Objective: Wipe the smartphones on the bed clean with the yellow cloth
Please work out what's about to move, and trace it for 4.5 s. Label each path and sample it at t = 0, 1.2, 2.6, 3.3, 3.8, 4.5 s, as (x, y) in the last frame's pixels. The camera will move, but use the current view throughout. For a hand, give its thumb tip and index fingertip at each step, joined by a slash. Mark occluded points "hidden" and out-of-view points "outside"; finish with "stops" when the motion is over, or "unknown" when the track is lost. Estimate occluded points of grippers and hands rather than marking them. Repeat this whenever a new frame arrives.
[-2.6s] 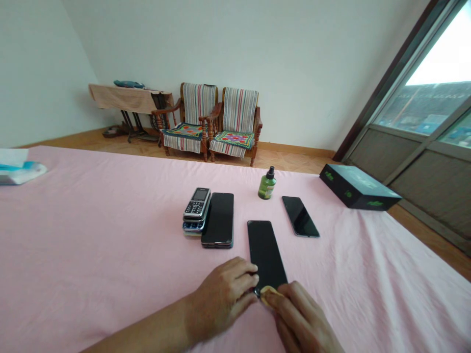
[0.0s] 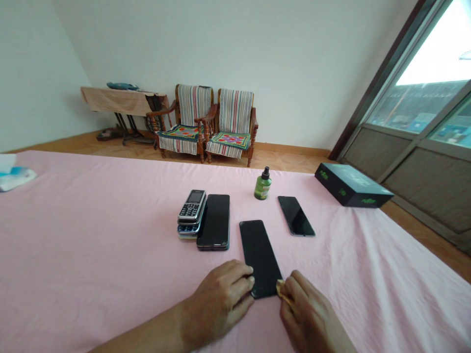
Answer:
smartphone with iridescent blue back: (261, 257) (257, 258) (255, 261) (259, 254) (259, 261) (244, 251)
yellow cloth: (283, 292) (266, 224) (238, 241) (256, 254) (273, 266) (263, 273)
left hand: (255, 296)/(261, 289) (258, 303)/(251, 297) (257, 300)/(249, 297) (246, 298)/(245, 283) (252, 309)/(256, 279) (259, 305)/(250, 275)
right hand: (290, 292)/(284, 304) (266, 222)/(263, 226) (245, 243)/(235, 248) (251, 279)/(242, 287) (268, 264)/(261, 269) (254, 264)/(247, 263)

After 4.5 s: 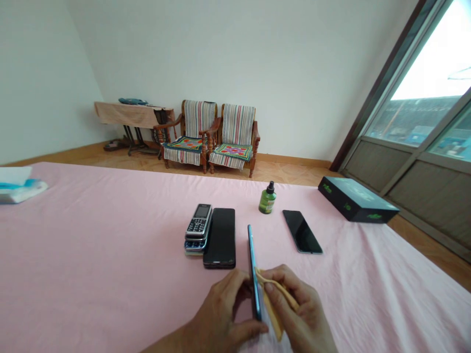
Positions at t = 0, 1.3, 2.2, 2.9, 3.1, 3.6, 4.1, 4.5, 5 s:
smartphone with iridescent blue back: (253, 270) (257, 262) (257, 262) (258, 262) (255, 260) (256, 256) (248, 261) stops
yellow cloth: (274, 295) (257, 245) (257, 233) (256, 289) (251, 306) (272, 295) (267, 299) (280, 264) (261, 230)
left hand: (271, 330)/(259, 296) (255, 306)/(260, 296) (255, 308)/(258, 298) (252, 305)/(251, 286) (249, 307)/(254, 279) (254, 298)/(261, 293) (242, 278)/(240, 253) (235, 280)/(249, 264) (241, 290)/(253, 278)
right hand: (265, 285)/(257, 283) (266, 257)/(251, 250) (264, 237)/(252, 235) (264, 308)/(249, 295) (261, 324)/(242, 314) (268, 294)/(258, 295) (266, 300)/(253, 297) (275, 263)/(263, 257) (266, 240)/(256, 227)

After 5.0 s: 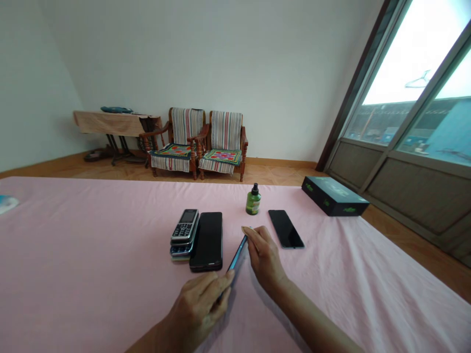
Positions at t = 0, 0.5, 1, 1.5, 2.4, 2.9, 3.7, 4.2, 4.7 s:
smartphone with iridescent blue back: (234, 263) (236, 261) (236, 262) (237, 264) (246, 274) (250, 266) (244, 255) (247, 253) (244, 258)
yellow cloth: (246, 230) (252, 244) (256, 244) (260, 244) (276, 255) (274, 247) (251, 256) (233, 269) (269, 237)
left hand: (226, 288)/(237, 276) (225, 287)/(236, 276) (224, 287)/(233, 275) (222, 279)/(230, 261) (233, 320)/(238, 285) (233, 303)/(242, 284) (231, 285)/(235, 277) (233, 285)/(232, 290) (225, 287)/(234, 275)
right hand: (251, 239)/(241, 228) (255, 239)/(247, 245) (254, 243)/(250, 249) (261, 238)/(258, 246) (266, 239)/(274, 251) (270, 228)/(270, 241) (252, 251)/(241, 242) (237, 282)/(222, 273) (270, 231)/(267, 227)

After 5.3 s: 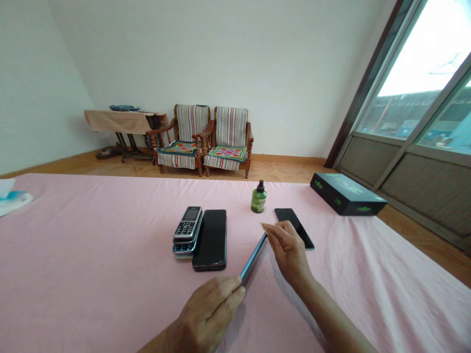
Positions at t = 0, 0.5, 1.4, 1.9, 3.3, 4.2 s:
yellow cloth: (266, 228) (266, 253) (275, 239) (263, 264) (275, 245) (247, 298)
left hand: (232, 307)/(245, 295) (230, 304)/(245, 292) (232, 305)/(246, 293) (230, 305)/(246, 293) (235, 298)/(247, 287) (235, 293)/(233, 274)
right hand: (269, 232)/(260, 225) (262, 250)/(251, 241) (275, 225)/(269, 224) (264, 249)/(252, 239) (274, 233)/(268, 226) (245, 302)/(228, 286)

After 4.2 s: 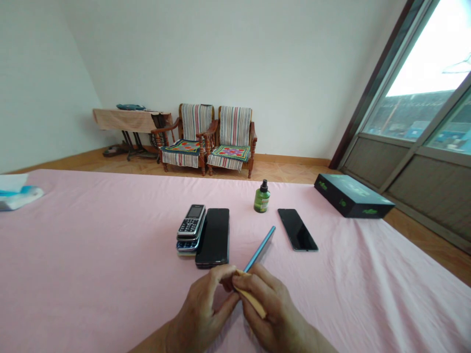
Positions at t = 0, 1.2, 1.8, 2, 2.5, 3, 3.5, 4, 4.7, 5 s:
smartphone with iridescent blue back: (258, 255) (259, 255) (250, 262) (249, 260) (251, 259) (251, 257) (248, 256) stops
yellow cloth: (249, 296) (273, 279) (272, 291) (268, 285) (271, 291) (244, 292) (269, 298) (261, 295) (259, 288) (259, 292)
left hand: (238, 291)/(236, 273) (234, 284)/(243, 278) (233, 301)/(241, 287) (232, 294)/(241, 284) (234, 286)/(240, 275) (238, 288)/(247, 279) (236, 281)/(240, 273) (235, 277)/(240, 270) (239, 280)/(243, 272) (241, 283)/(244, 277)
right hand: (248, 300)/(231, 284) (271, 261)/(264, 258) (266, 268)/(259, 259) (269, 280)/(257, 255) (272, 291)/(264, 282) (254, 306)/(237, 289) (268, 290)/(263, 279) (263, 292)/(254, 279) (261, 293)/(250, 278) (262, 293)/(250, 281)

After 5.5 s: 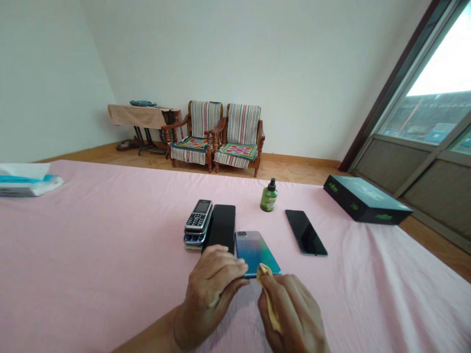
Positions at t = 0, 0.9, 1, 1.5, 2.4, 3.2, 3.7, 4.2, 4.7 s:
smartphone with iridescent blue back: (255, 253) (256, 252) (255, 255) (257, 264) (255, 262) (257, 265) stops
yellow cloth: (267, 292) (256, 292) (276, 292) (283, 273) (269, 278) (257, 234) (255, 233) (254, 232) (262, 243)
left hand: (247, 276)/(251, 274) (248, 278)/(252, 276) (252, 287)/(255, 280) (258, 302)/(257, 308) (256, 312)/(257, 295) (257, 310)/(260, 287) (258, 308)/(259, 288) (255, 312)/(258, 286) (255, 312)/(258, 289)
right hand: (271, 289)/(259, 278) (265, 294)/(253, 280) (273, 285)/(266, 271) (276, 260)/(273, 263) (265, 277)/(255, 278) (256, 231)/(248, 231) (259, 235)/(248, 232) (259, 234)/(247, 231) (262, 242)/(255, 244)

